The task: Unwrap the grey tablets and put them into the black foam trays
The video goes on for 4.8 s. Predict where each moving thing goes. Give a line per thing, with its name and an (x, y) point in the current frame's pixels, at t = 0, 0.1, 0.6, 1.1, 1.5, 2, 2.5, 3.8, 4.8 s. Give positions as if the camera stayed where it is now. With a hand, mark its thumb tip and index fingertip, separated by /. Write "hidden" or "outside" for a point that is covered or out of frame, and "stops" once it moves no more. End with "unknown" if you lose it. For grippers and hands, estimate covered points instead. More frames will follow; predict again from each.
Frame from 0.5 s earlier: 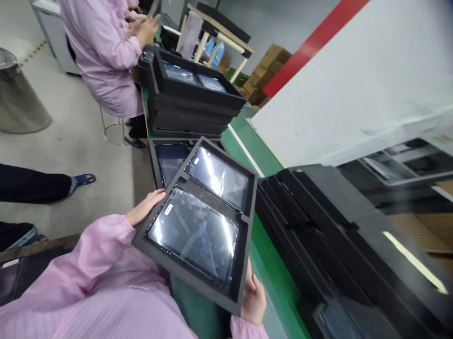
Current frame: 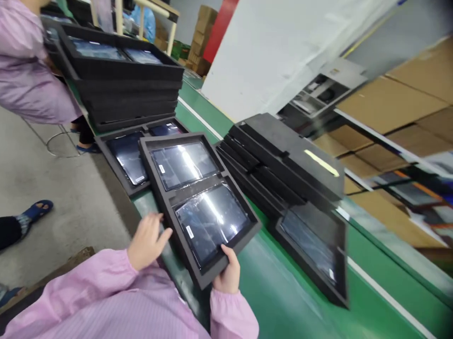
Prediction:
black foam tray: (207, 233) (213, 242) (245, 287) (256, 279) (250, 273) (246, 252) stops
grey tablet with clear film: (197, 196) (200, 205) (217, 246) (225, 239) (220, 236) (217, 220) (225, 220) stops
grey tablet with clear film: (219, 263) (229, 274) (283, 337) (294, 329) (285, 320) (276, 286) stops
left hand: (167, 226)/(165, 212) (154, 208)/(154, 196) (160, 203)/(163, 186) (197, 225)/(199, 209) (195, 221)/(198, 206) (195, 211)/(196, 190) (194, 226)/(201, 230) (195, 251)/(204, 247) (209, 240)/(214, 240)

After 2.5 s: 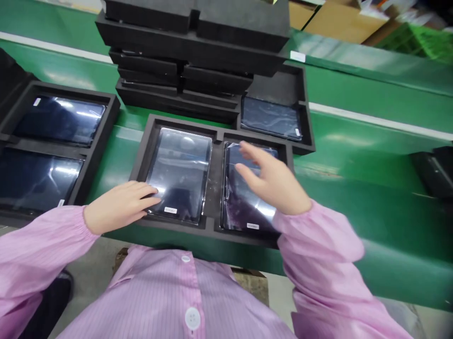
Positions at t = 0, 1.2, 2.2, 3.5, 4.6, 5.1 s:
left hand: (148, 209)/(160, 204) (166, 228)/(173, 216) (168, 211)/(176, 203) (240, 223)/(236, 225) (224, 229)/(251, 223) (240, 232)/(240, 229)
right hand: (237, 165)/(238, 149) (150, 265)/(131, 280) (267, 165)/(275, 152) (276, 155)/(273, 148) unknown

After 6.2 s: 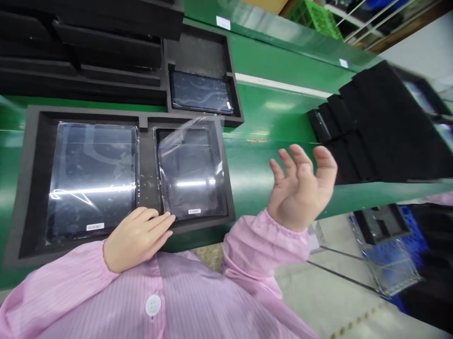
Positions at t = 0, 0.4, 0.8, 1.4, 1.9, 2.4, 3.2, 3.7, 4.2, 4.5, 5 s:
grey tablet with clear film: (95, 181) (95, 181) (95, 181) (95, 181) hidden hidden (95, 134) (54, 168) (69, 188) (66, 171) (73, 157)
grey tablet with clear film: (191, 172) (191, 172) (188, 170) (164, 177) (105, 185) (107, 182) (104, 155) (66, 181) (64, 187) (65, 170) (71, 156)
left hand: (170, 228)/(174, 217) (165, 218)/(161, 195) (171, 208)/(167, 190) (134, 205)/(138, 182) (63, 210)/(64, 190) (80, 200)/(68, 183) (5, 233)/(21, 205) unknown
right hand: (296, 164)/(310, 151) (221, 198)/(215, 188) (228, 207)/(216, 194) (189, 195)/(196, 183) (133, 200)/(141, 190) (133, 202)/(137, 194) (102, 195)/(116, 189) (66, 215)/(95, 202) (6, 293)/(67, 193) outside/(39, 204) outside/(31, 189)

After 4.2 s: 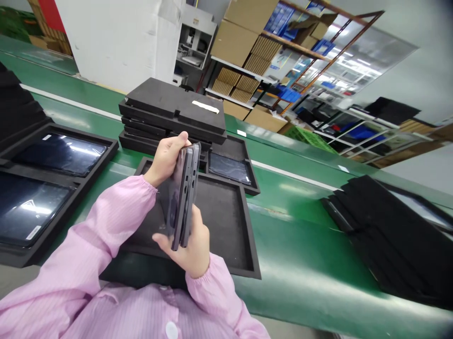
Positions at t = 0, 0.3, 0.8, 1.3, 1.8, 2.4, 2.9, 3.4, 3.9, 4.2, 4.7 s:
grey tablet with clear film: (188, 195) (191, 188) (190, 184) (197, 187) (203, 183) (207, 200) (201, 209) (197, 210) (197, 183) (178, 182) (185, 184)
grey tablet with clear film: (178, 195) (181, 188) (181, 183) (187, 187) (192, 182) (195, 198) (190, 205) (186, 206) (186, 188) (171, 182) (177, 184)
left hand: (190, 127)/(188, 157) (193, 119)/(190, 152) (190, 121)/(189, 148) (190, 118)/(185, 150) (187, 120)/(183, 152) (195, 133)/(199, 162) (208, 139)/(205, 169) (185, 144)/(189, 160) (174, 131)/(184, 139) (169, 129)/(178, 131) (176, 128)/(184, 137)
right hand: (153, 233)/(179, 198) (162, 230)/(189, 195) (162, 220)/(187, 190) (178, 219)/(192, 191) (192, 218)/(200, 199) (191, 226)/(203, 219) (170, 236)/(194, 229) (172, 232)/(199, 236) (181, 234)/(192, 237) (169, 239)/(179, 234) (171, 250)/(183, 240)

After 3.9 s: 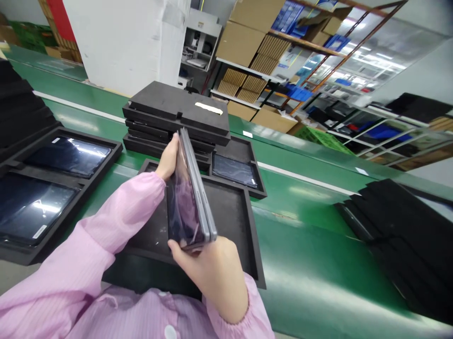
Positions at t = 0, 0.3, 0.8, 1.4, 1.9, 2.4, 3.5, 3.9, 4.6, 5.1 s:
grey tablet with clear film: (198, 186) (179, 185) (185, 186) (189, 188) (189, 191) (194, 201) (201, 197) (197, 202) (210, 220) (196, 206)
grey tablet with clear film: (187, 191) (172, 185) (178, 186) (181, 189) (180, 191) (185, 201) (189, 197) (186, 202) (198, 219) (185, 208)
left hand: (175, 134)/(186, 141) (171, 131)/(180, 134) (177, 130)/(186, 139) (182, 130)/(190, 140) (181, 135)/(194, 139) (188, 144)/(201, 149) (186, 139)/(193, 153) (182, 149)/(188, 163) (197, 173)/(203, 177) unknown
right hand: (180, 238)/(191, 242) (169, 243)/(179, 238) (170, 255)/(183, 245) (174, 263)/(186, 243) (169, 271)/(183, 245) (175, 239)/(185, 213) (176, 225)/(182, 202) (164, 248)/(183, 198) (181, 253)/(195, 196) (178, 258)/(194, 204)

